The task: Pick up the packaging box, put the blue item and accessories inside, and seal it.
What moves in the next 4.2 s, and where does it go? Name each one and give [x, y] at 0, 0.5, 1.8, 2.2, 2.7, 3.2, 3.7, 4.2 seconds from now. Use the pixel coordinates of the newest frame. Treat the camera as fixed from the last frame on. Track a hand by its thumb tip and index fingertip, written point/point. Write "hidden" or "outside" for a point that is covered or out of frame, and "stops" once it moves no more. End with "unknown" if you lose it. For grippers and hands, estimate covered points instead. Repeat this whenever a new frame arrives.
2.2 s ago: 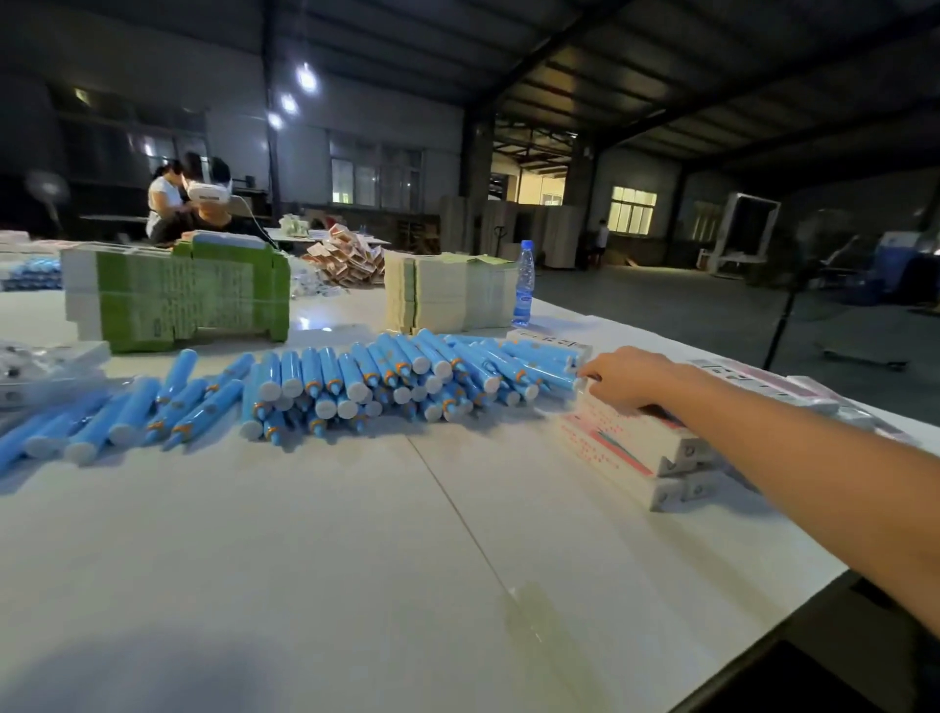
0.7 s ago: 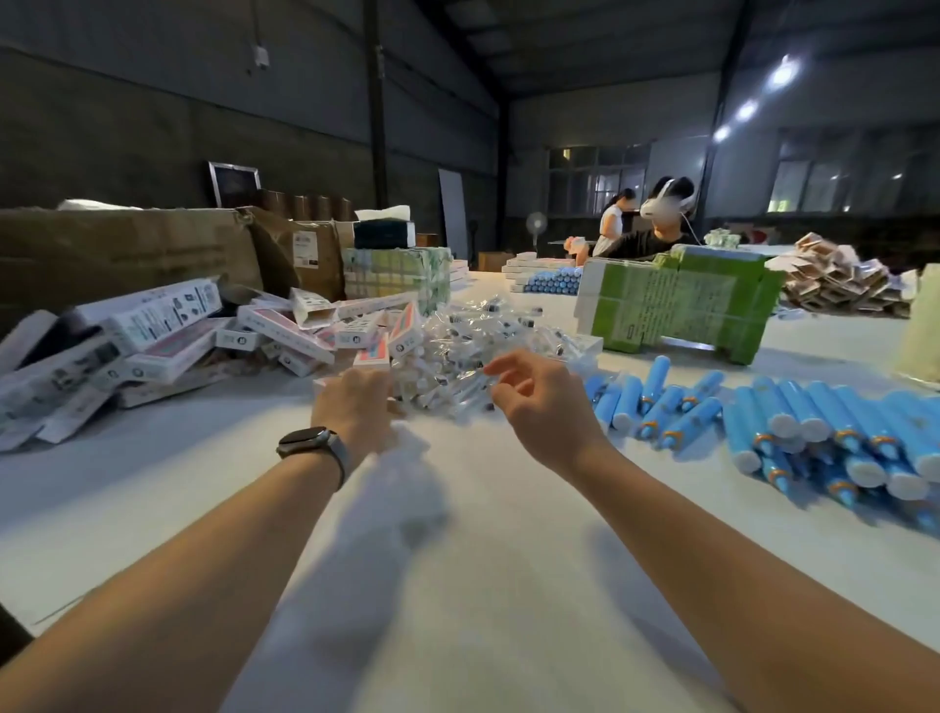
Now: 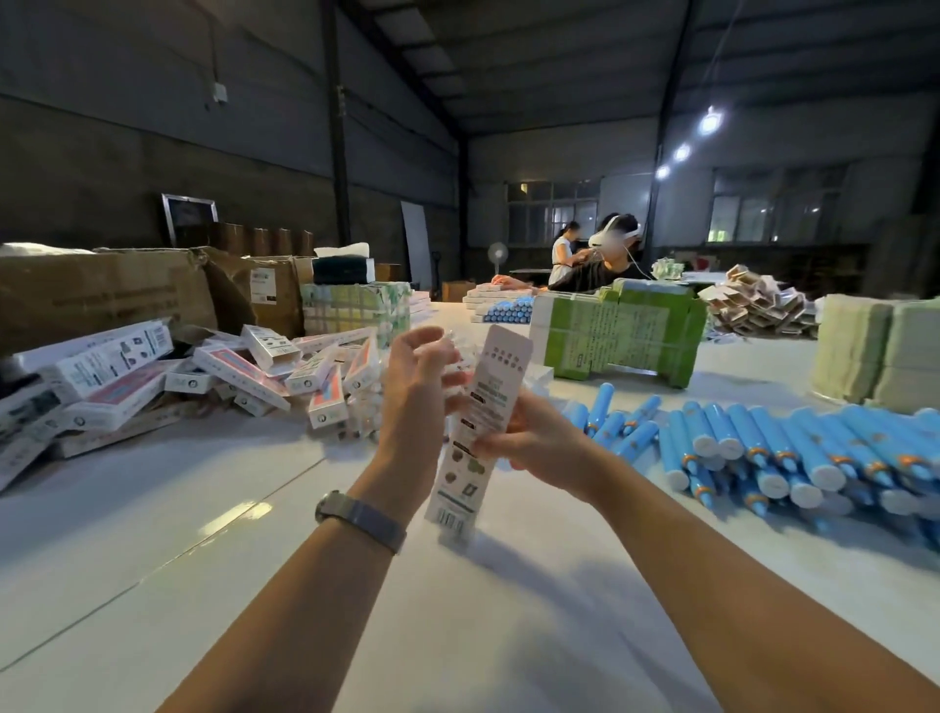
white and pink toothbrush box: [479, 434] [489, 441] [500, 464] [497, 460] [487, 459] [410, 410] [425, 425] [443, 423]
blue electric toothbrush handle: hidden hidden [619, 271] [554, 317] [501, 379] hidden hidden hidden
left hand: [449, 343]/[455, 336] [510, 447]/[478, 393] [537, 454]/[515, 410] [534, 441]/[515, 407] [515, 434]/[501, 414] [435, 403]/[403, 385] [449, 424]/[417, 408] [464, 431]/[432, 417]
right hand: [471, 448]/[460, 412] [519, 385]/[498, 392] [716, 187]/[714, 170] [597, 223]/[589, 215] [495, 349]/[495, 342] [485, 427]/[482, 411] [435, 423]/[438, 421] [451, 421]/[454, 426]

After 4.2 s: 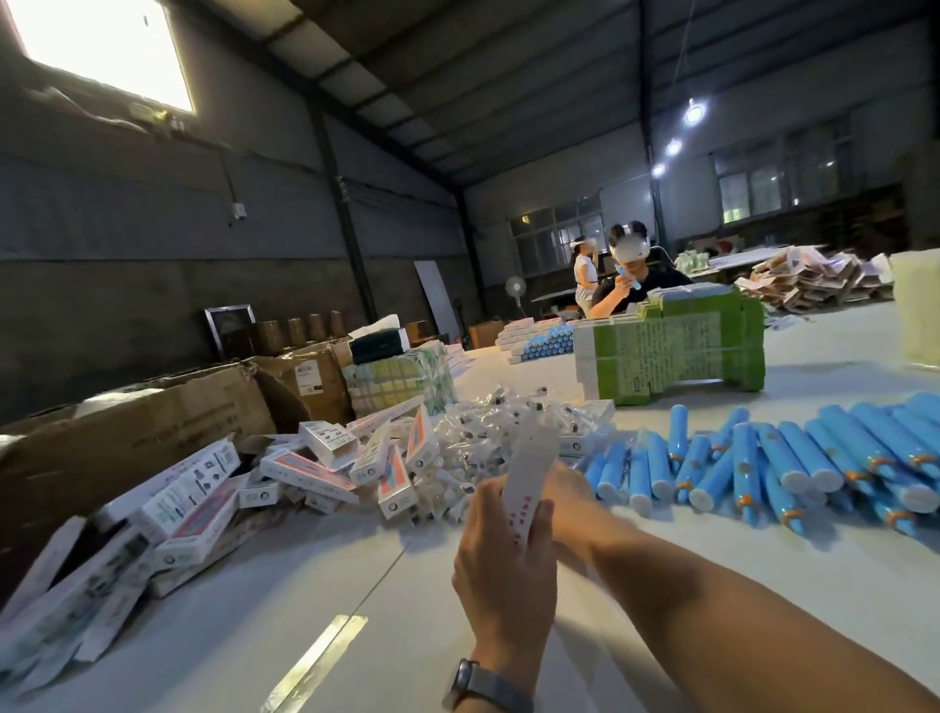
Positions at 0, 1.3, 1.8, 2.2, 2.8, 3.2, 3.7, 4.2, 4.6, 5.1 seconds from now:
white and pink toothbrush box: [524, 500] [592, 532] [593, 541] [584, 535] [595, 543] [597, 548] [600, 558] [607, 560] [611, 560] [612, 565]
left hand: [547, 503]/[512, 498] [618, 504]/[586, 496] [579, 485]/[564, 471] [556, 476]/[528, 425] [557, 484]/[554, 451] [560, 485]/[554, 454] [558, 480]/[560, 450] [555, 466]/[567, 462] [566, 476]/[573, 443] [568, 480]/[581, 458]
right hand: [525, 487]/[528, 491] [578, 425]/[579, 404] [595, 457]/[557, 432] [581, 476]/[581, 418] [589, 476]/[578, 429] [592, 481]/[591, 454] [588, 473]/[584, 456] [581, 463]/[574, 455] [580, 447]/[573, 450] [588, 449]/[590, 457]

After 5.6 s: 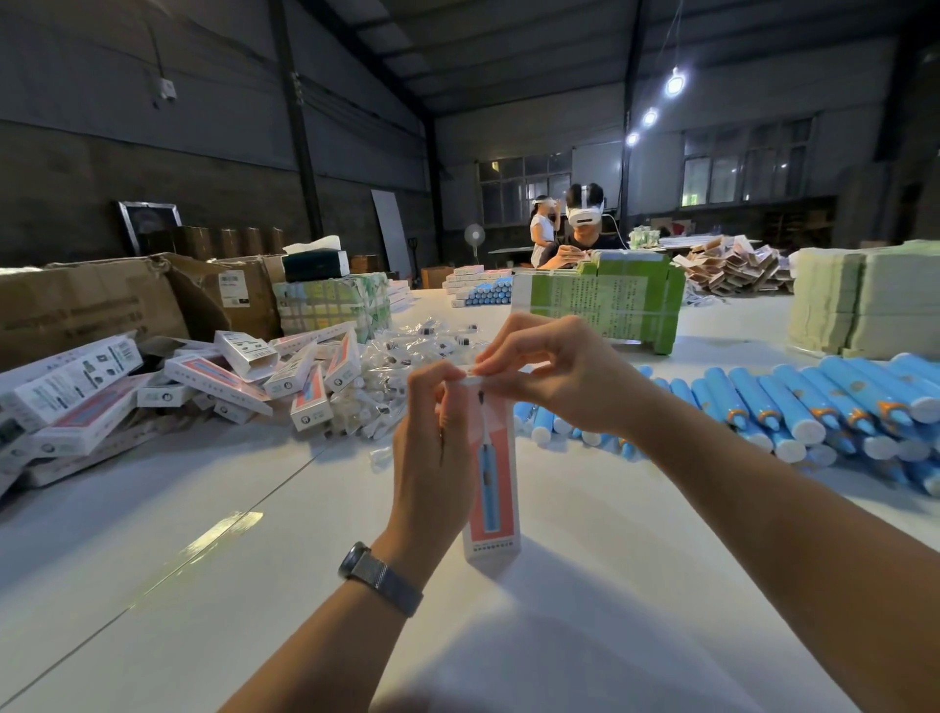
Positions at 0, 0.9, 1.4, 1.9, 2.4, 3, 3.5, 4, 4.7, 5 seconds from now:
white and pink toothbrush box: [342, 360] [342, 360] [342, 360] [342, 360] [342, 360] [342, 360] [331, 362] [465, 366] [436, 401] [378, 421]

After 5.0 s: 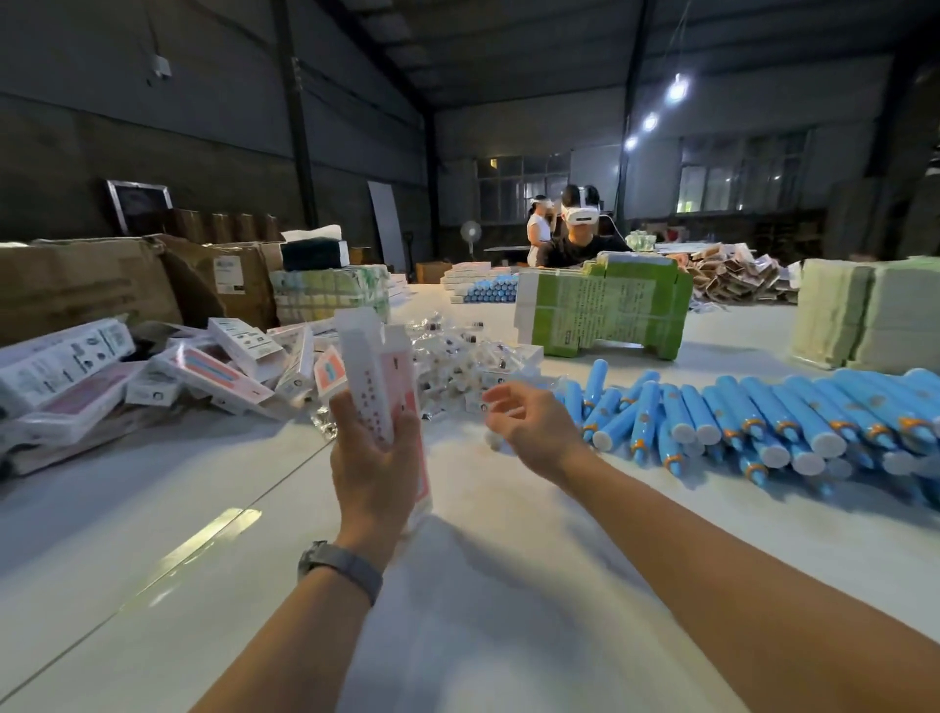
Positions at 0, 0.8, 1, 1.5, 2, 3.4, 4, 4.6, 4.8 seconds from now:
white and pink toothbrush box: [391, 419] [381, 393] [394, 391] [495, 450] [510, 456] [348, 392] [510, 432] stops
blue electric toothbrush handle: hidden [508, 444] [519, 439] [564, 320] [555, 265] hidden hidden hidden hidden
brush head in clear wrapper: hidden hidden hidden hidden hidden hidden [558, 315] [528, 356] hidden
left hand: [399, 398]/[369, 392] [397, 404]/[360, 391] [418, 391]/[386, 386] [513, 406]/[494, 392] [514, 423]/[507, 391] [368, 391]/[335, 379] [522, 427]/[512, 394] [521, 428]/[508, 396] [520, 425]/[499, 398]
right hand: [485, 413]/[479, 399] [495, 425]/[501, 422] [505, 417]/[506, 410] [558, 299]/[553, 305] [546, 261]/[620, 163] [406, 438]/[400, 447] [554, 298]/[585, 249] [531, 360]/[525, 360] [526, 376]/[507, 377]

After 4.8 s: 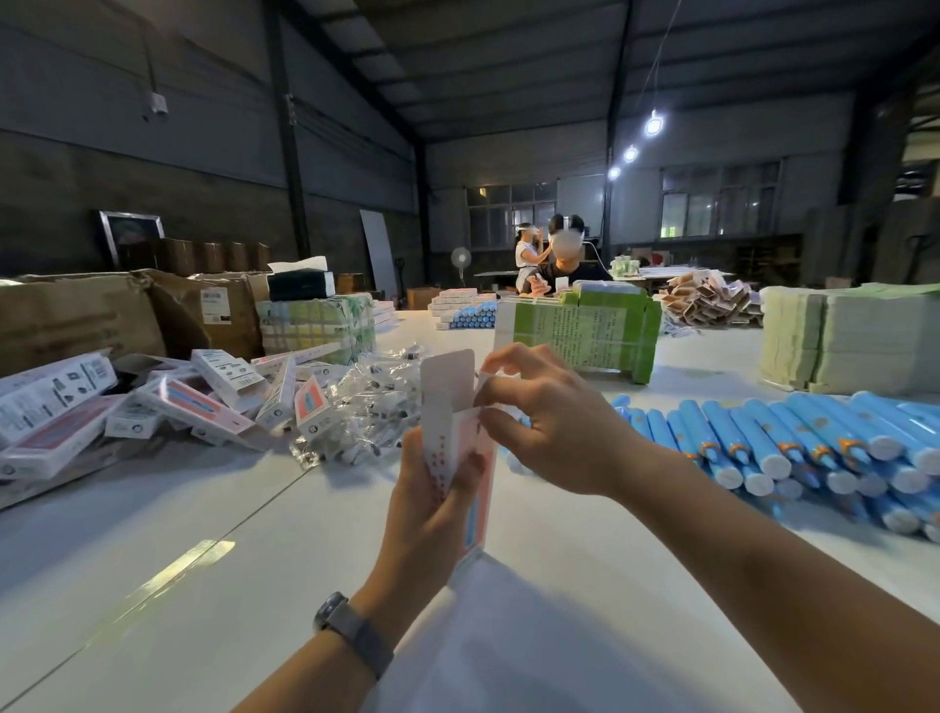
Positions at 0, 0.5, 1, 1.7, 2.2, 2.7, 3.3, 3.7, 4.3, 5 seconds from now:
white and pink toothbrush box: [461, 459] [468, 480] [466, 485] [467, 500] [470, 499] [468, 508] [469, 505] [472, 506] [469, 509] [551, 463]
left hand: [475, 452]/[458, 427] [466, 446]/[458, 394] [459, 447]/[449, 402] [444, 427]/[426, 410] [448, 425]/[450, 408] [439, 425]/[443, 416] [450, 430]/[451, 387] [453, 436]/[462, 405] [445, 429]/[450, 421] [499, 463]/[488, 386]
right hand: [479, 406]/[465, 407] [493, 411]/[485, 370] [489, 416]/[475, 400] [483, 428]/[481, 377] [467, 414]/[478, 414] [458, 423]/[466, 417] [464, 406]/[452, 399] [479, 407]/[467, 405] [469, 429]/[467, 409] [526, 405]/[536, 352]

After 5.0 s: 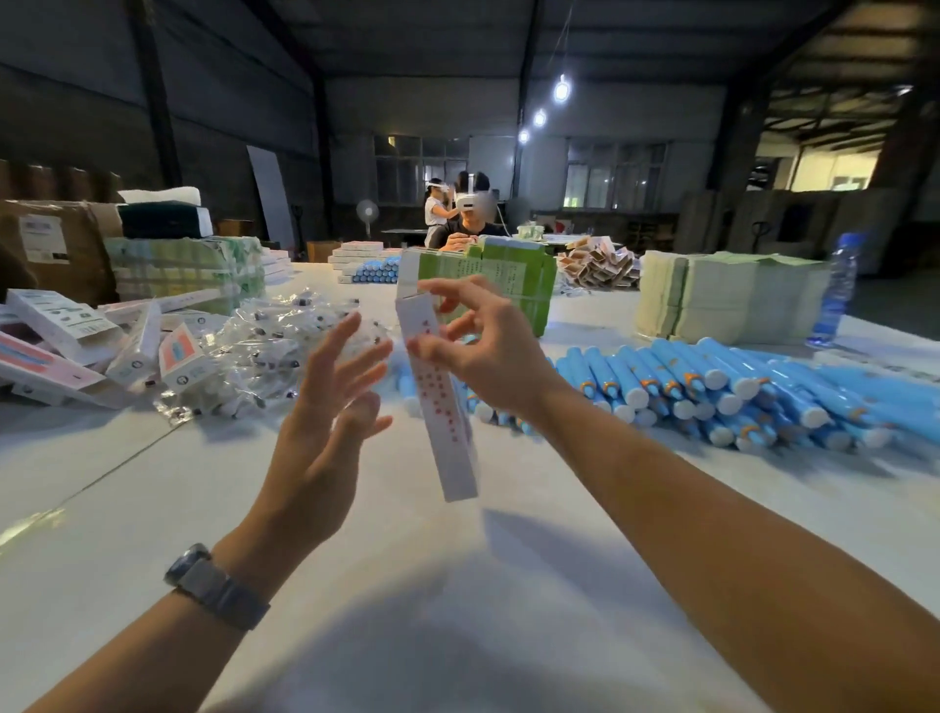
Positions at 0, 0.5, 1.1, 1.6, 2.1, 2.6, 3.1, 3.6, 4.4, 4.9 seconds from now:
white and pink toothbrush box: [184, 356] [184, 356] [184, 356] [184, 356] [169, 338] [332, 339] [391, 402] [363, 402] [389, 407] [405, 403]
blue electric toothbrush handle: hidden hidden hidden hidden hidden hidden hidden [542, 355] [481, 288] [453, 238]

